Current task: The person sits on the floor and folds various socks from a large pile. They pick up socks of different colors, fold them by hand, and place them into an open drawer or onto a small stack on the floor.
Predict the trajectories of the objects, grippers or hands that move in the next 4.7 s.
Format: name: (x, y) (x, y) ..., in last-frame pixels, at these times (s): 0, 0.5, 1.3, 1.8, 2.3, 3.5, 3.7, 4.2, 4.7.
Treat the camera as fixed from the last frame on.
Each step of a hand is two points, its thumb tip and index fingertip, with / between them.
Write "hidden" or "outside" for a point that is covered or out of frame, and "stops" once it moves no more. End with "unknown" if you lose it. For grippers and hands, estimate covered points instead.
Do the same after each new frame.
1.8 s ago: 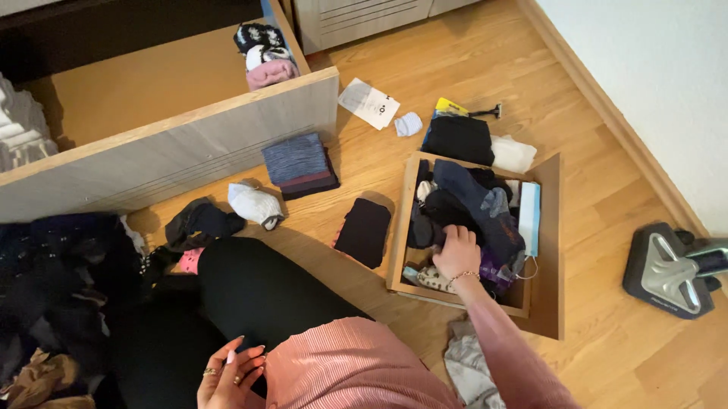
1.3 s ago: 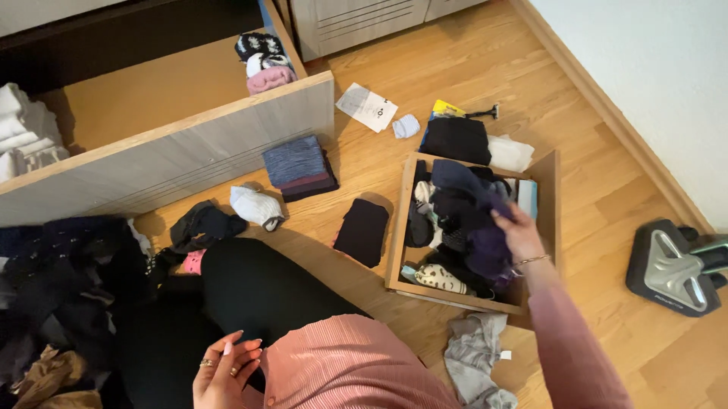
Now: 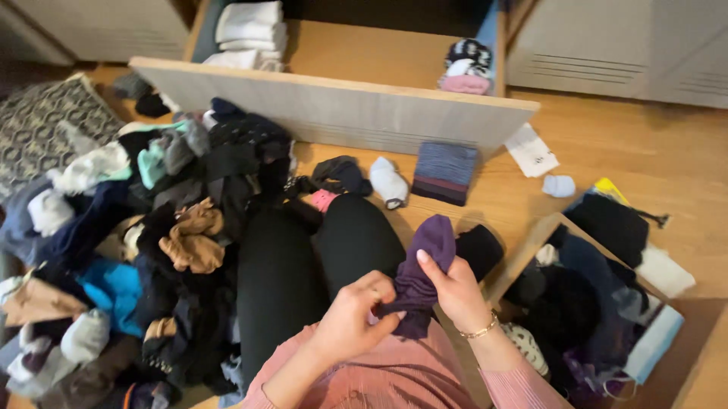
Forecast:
purple sock: (428, 259) (421, 244) (385, 260) (334, 270) (354, 252) (362, 263) stops
purple sock: (407, 307) (223, 326) (218, 338) (218, 338) (218, 338) (202, 333) (252, 313) (337, 306) (343, 314)
left hand: (396, 318)/(387, 303) (200, 333)/(200, 326) (348, 270)/(349, 266) (305, 236)/(305, 238) (282, 222)/(285, 225) (238, 306)/(232, 297) (204, 292)/(209, 282) (259, 324)/(270, 317) (290, 320)/(273, 327)
right hand: (421, 256)/(413, 259) (462, 230)/(454, 231) (466, 235)/(430, 217) (391, 279)/(396, 263) (445, 247)/(441, 243) (293, 367)/(273, 301) (354, 340)/(344, 323) (449, 294)/(440, 286) (424, 314)/(427, 303)

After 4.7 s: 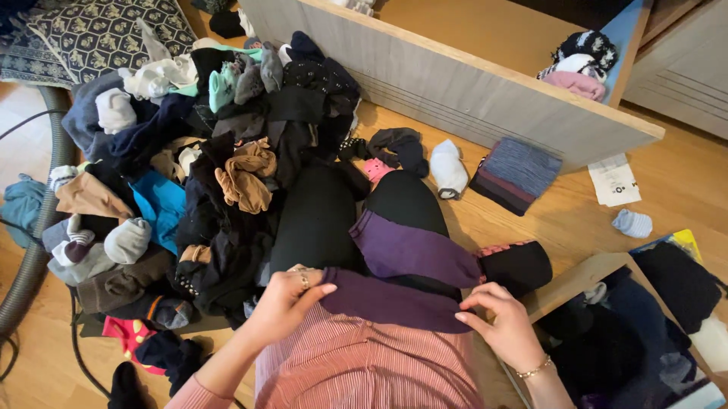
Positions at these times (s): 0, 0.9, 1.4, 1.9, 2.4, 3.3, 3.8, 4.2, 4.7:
purple sock: (414, 250) (420, 253) (423, 254) (403, 244) (420, 250) (428, 248) (415, 246) (406, 217) (395, 229)
purple sock: (392, 302) (414, 252) hidden hidden hidden hidden hidden hidden hidden
left hand: (332, 289)/(314, 292) (354, 218)/(353, 215) (361, 250)/(369, 227) (415, 302)/(417, 255) (458, 336)/(448, 307) (428, 275)/(426, 252) (403, 238)/(398, 228) (405, 241)/(396, 220) (406, 263)/(388, 219)
right hand: (460, 318)/(465, 307) (493, 253)/(494, 253) (485, 248)/(477, 251) (461, 257)/(450, 257) (475, 263)/(474, 254) (436, 276)/(433, 265) (419, 240)/(414, 235) (404, 259)/(419, 240) (411, 243)/(402, 240)

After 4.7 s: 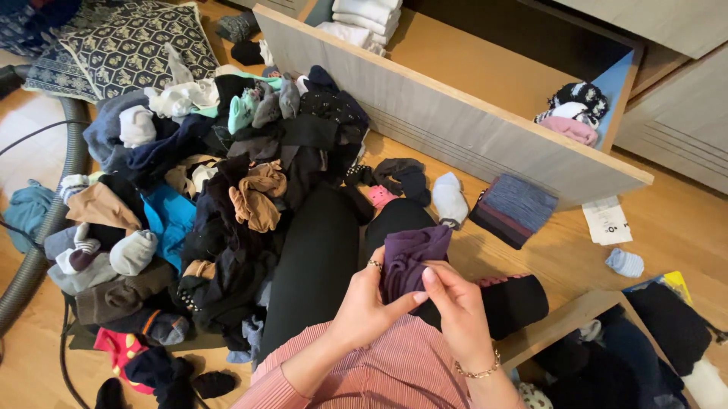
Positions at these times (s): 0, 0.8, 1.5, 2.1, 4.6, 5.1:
purple sock: (412, 259) (419, 265) (405, 252) (424, 255) (488, 128) (495, 107)
left hand: (422, 294)/(405, 249) (398, 279)/(406, 260) (393, 276)/(387, 241) (404, 225)/(429, 227) unknown
right hand: (426, 274)/(416, 270) (416, 284)/(414, 284) (415, 270)/(412, 270) (443, 200)/(440, 203) (500, 130)/(514, 131) (483, 115)/(490, 110)

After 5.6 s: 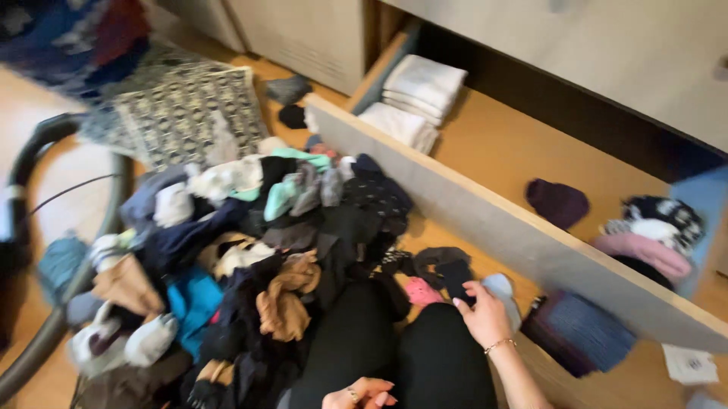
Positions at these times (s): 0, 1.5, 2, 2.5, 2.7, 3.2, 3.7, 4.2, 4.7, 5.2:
gray patterned sock with dark cuff: hidden (334, 369) (292, 351) (289, 383) stops
left hand: (381, 390)/(385, 389) (304, 365)/(320, 328) outside outside outside outside/(410, 408) outside outside (419, 398)/(408, 392) outside
right hand: (455, 300)/(465, 288) outside/(387, 390) (428, 394)/(402, 375) outside/(421, 403) outside/(451, 396) outside outside outside outside outside

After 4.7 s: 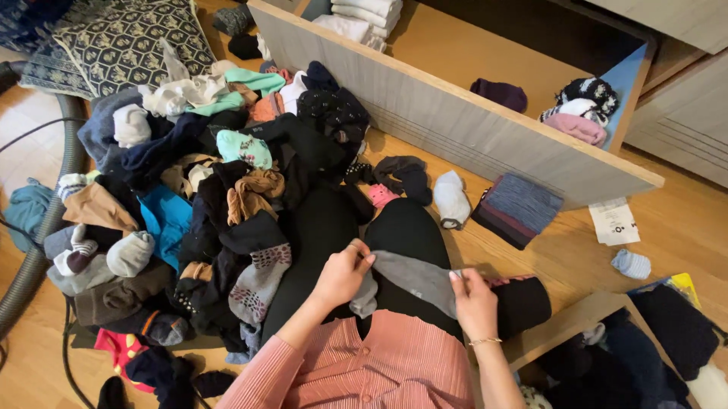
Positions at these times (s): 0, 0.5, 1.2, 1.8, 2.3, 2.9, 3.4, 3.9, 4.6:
plain gray ankle sock: (364, 295) (379, 273) (356, 321) (406, 383) (396, 310) (412, 313) (427, 321) (430, 327) (464, 317)
left hand: (370, 253)/(363, 253) (366, 284)/(376, 257) (349, 303)/(343, 291) (375, 370)/(409, 365) (365, 292)/(399, 298) (352, 280)/(366, 290) (360, 287)/(367, 284) (373, 298)/(381, 283) (423, 353)/(427, 300)
right hand: (455, 275)/(462, 276) (377, 294)/(385, 282) (361, 341)/(356, 340) (329, 319)/(338, 322) (438, 285)/(424, 281) (458, 313)/(461, 306) (493, 334)/(478, 326) (482, 326)/(473, 330) (485, 307)/(484, 302)

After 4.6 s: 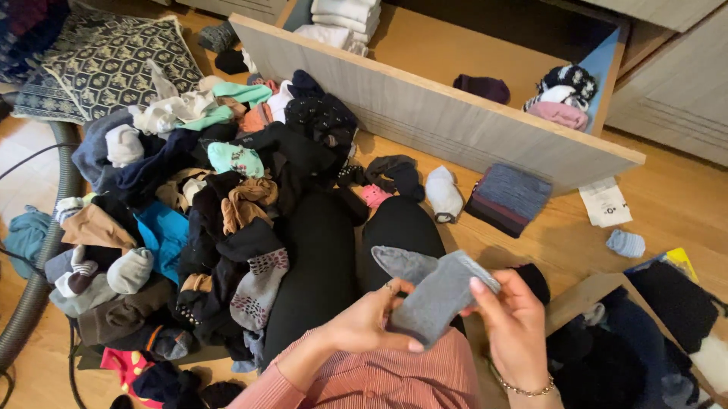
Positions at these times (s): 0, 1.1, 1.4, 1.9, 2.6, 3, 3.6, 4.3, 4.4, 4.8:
plain gray ankle sock: (441, 298) (434, 320) (437, 325) (438, 327) (430, 320) (425, 273) (425, 265) (423, 271) stops
left hand: (414, 340)/(414, 288) (382, 316)/(382, 313) (393, 330)/(393, 316) (388, 327)/(395, 323) (361, 268)/(364, 272) (378, 229)/(375, 230) (381, 231)/(376, 234) (392, 235)/(388, 231) (392, 235)/(387, 233) (392, 270)/(384, 263)
right hand: (472, 289)/(472, 284) (480, 340)/(481, 336) (469, 352)/(472, 338) (473, 350)/(477, 346) (481, 337)/(479, 319) (466, 275)/(466, 269) (472, 278)/(470, 262) (458, 273)/(460, 271) (457, 271)/(462, 269) (452, 264)/(454, 257)

